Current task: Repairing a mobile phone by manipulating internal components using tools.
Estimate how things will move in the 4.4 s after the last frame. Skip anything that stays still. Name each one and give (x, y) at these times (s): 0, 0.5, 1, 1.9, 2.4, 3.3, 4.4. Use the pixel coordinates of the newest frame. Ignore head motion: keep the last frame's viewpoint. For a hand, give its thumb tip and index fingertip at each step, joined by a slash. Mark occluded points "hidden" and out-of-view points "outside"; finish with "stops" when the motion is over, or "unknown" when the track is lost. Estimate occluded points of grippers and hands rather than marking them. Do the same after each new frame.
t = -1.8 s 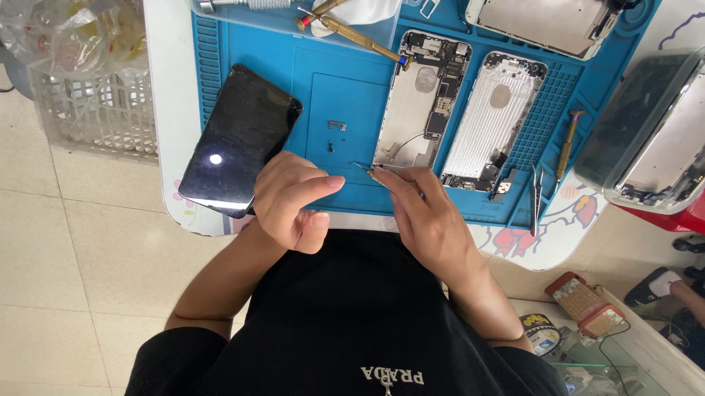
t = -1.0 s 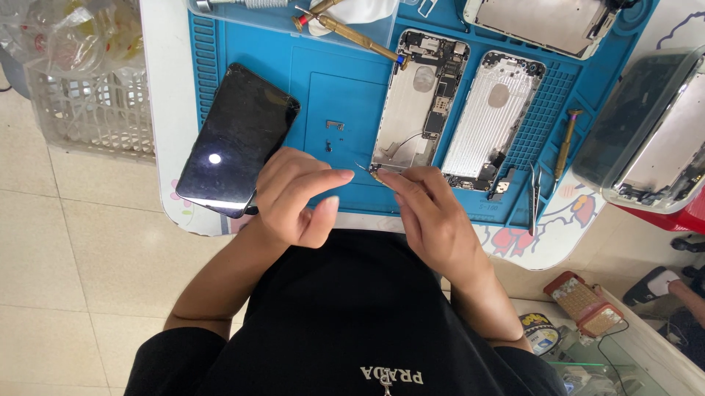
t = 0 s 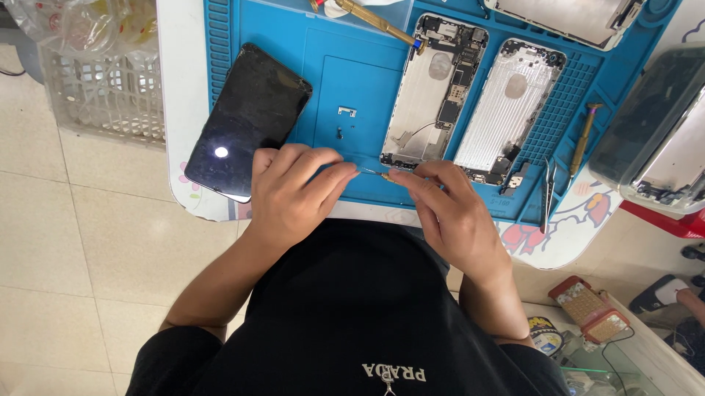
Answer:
gold precision screwdriver: (414, 184) (422, 188) (469, 175) (471, 177) (470, 183) (495, 175) (511, 194)
left hand: (355, 176)/(351, 166) (368, 186)/(360, 158) (419, 188)/(415, 151) (427, 158)/(427, 128) (426, 156)/(429, 137) (429, 165)/(431, 146) (436, 178)/(451, 165)
right hand: (415, 197)/(395, 172) (424, 193)/(416, 167) (475, 177)/(470, 164) (462, 188)/(459, 174) (467, 189)/(459, 172) (488, 178)/(477, 164) (496, 184)/(493, 175)

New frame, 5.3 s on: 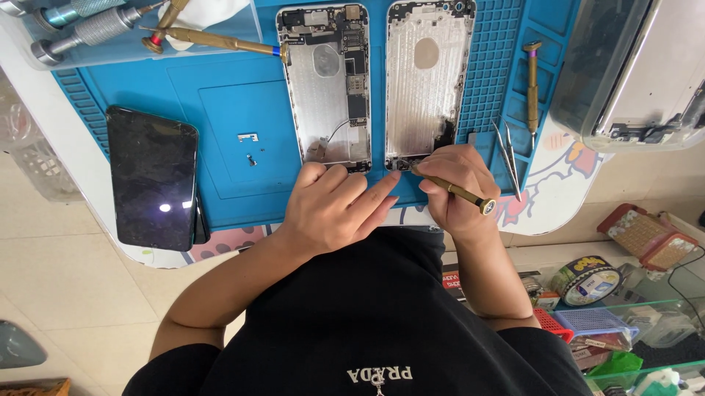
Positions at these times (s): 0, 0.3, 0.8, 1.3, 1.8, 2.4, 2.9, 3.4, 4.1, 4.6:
gold precision screwdriver: (452, 188) (451, 189) (441, 196) (421, 183) (420, 193) (423, 191) (422, 199) (427, 205) (389, 224) (306, 219)
left hand: (393, 200)/(397, 175) (393, 200)/(397, 173) (393, 200)/(397, 172) (390, 202)/(395, 175) (389, 205)/(394, 177) (387, 205)/(392, 179) (388, 206)/(393, 179) (389, 208)/(394, 182) (266, 232)/(271, 213) (219, 236)/(213, 206)
right hand: (415, 180)/(428, 162) (409, 182)/(425, 164) (404, 181)/(418, 168) (407, 185)/(419, 187) (411, 204)/(415, 189) (409, 201)/(430, 185) (407, 205)/(422, 192) (407, 197)/(424, 196) (377, 213)/(381, 206) (302, 223)/(300, 214)

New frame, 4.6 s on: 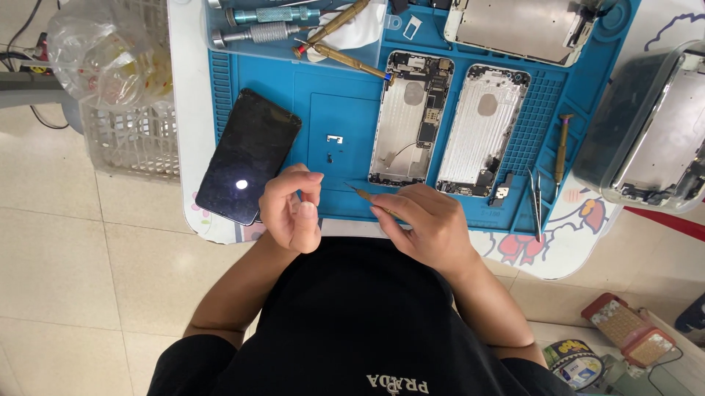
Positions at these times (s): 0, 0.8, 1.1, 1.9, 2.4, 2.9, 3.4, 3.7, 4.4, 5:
gold precision screwdriver: (380, 204) (461, 199) (471, 196) (483, 191) (478, 191) (478, 191) (482, 187) (503, 189) (501, 203) (492, 203)
left hand: (311, 199)/(314, 173) (414, 198)/(410, 164) (433, 195)/(434, 174) (427, 181)/(427, 163) (428, 179)/(430, 162) (427, 179)/(431, 163) (431, 184)/(431, 165) (429, 182)/(432, 161) (429, 188)/(445, 169) (427, 189)/(450, 166)
right hand: (374, 207)/(377, 197) (462, 196)/(460, 191) (470, 194)/(469, 189) (483, 191)/(480, 186) (479, 190)/(474, 185) (476, 187)/(473, 184) (481, 185)/(476, 182) (507, 185)/(497, 180) (475, 187)/(476, 184) (459, 187)/(470, 181)

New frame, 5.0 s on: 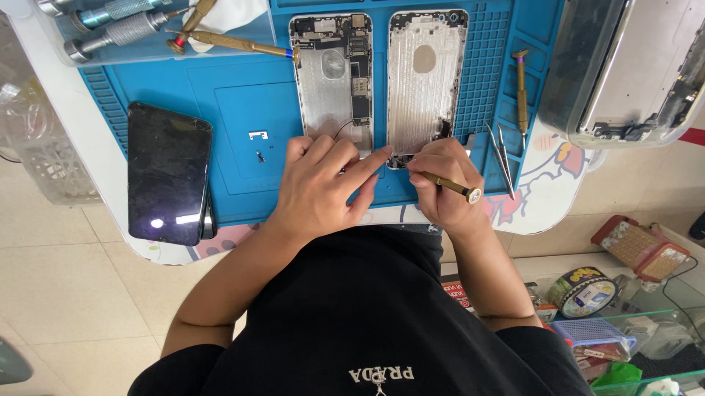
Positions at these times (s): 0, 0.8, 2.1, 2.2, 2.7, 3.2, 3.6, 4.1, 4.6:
gold precision screwdriver: (444, 183) (415, 185) (406, 174) (402, 174) (403, 174) (408, 175) (410, 175) (496, 182) (456, 197)
left hand: (372, 178)/(390, 150) (374, 178)/(391, 148) (372, 180)/(389, 153) (371, 181)/(388, 155) (372, 183)/(387, 155) (372, 183)/(388, 156) (373, 180)/(392, 151) (358, 184)/(376, 153) (347, 185)/(362, 165)
right hand: (406, 170)/(416, 162) (391, 176)/(406, 163) (403, 189)/(420, 182) (404, 190)/(422, 184) (400, 190)/(423, 178) (412, 195)/(414, 181) (406, 188)/(415, 181) (478, 183)/(485, 170) (452, 193)/(455, 187)

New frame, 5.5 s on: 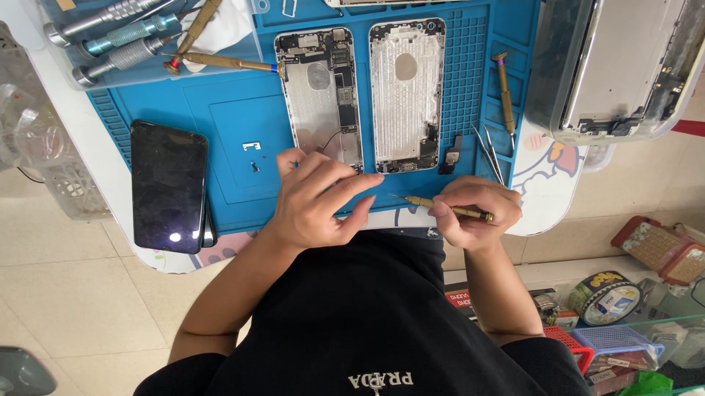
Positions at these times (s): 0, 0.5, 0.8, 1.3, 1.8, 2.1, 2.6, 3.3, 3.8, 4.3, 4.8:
gold precision screwdriver: (446, 207) (444, 208) (444, 208) (445, 207) (441, 209) (442, 205) (467, 192) (496, 202) (475, 205) (428, 211) (429, 208)
tiny screw: hidden hidden hidden hidden hidden hidden hidden hidden (317, 210) (328, 210) (344, 206)
left hand: (367, 196)/(377, 180) (386, 209)/(386, 192) (383, 206)/(384, 195) (376, 196)/(373, 198) (386, 205)/(382, 190) (382, 199)/(381, 192) (349, 193)/(336, 182) (291, 206)/(278, 193) (316, 208)/(302, 203) (329, 209)/(310, 202) (342, 204)/(333, 197)
right hand: (436, 196)/(444, 200) (435, 197)/(442, 200) (433, 197)/(442, 199) (435, 196)/(444, 199) (433, 200)/(438, 197) (436, 197)/(441, 194) (458, 192)/(469, 183) (495, 205)/(508, 198) (474, 208)/(486, 201) (428, 211)/(435, 203) (435, 208)/(436, 199)

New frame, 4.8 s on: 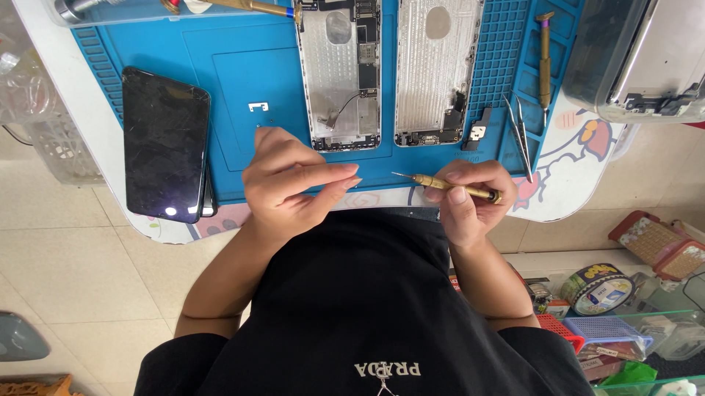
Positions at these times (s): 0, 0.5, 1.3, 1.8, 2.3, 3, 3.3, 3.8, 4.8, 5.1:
gold precision screwdriver: (449, 187) (435, 194) (462, 190) (429, 197) (418, 195) (419, 193) (420, 191) (486, 192) (529, 155) (522, 154)
left hand: (357, 177)/(349, 168) (368, 175)/(357, 167) (362, 175)/(350, 163) (362, 165)/(354, 159) (364, 167)/(356, 162) (365, 168)/(358, 165) (363, 167)/(357, 164) (368, 172)/(372, 160) (434, 157)/(456, 125) (430, 157)/(456, 125)
right hand: (457, 187)/(458, 178) (437, 191)/(442, 184) (461, 191)/(470, 183) (421, 195)/(434, 190) (409, 191)/(419, 186) (410, 189)/(420, 184) (412, 187)/(421, 180) (473, 194)/(484, 185) (513, 147)/(515, 141) (510, 145)/(509, 139)

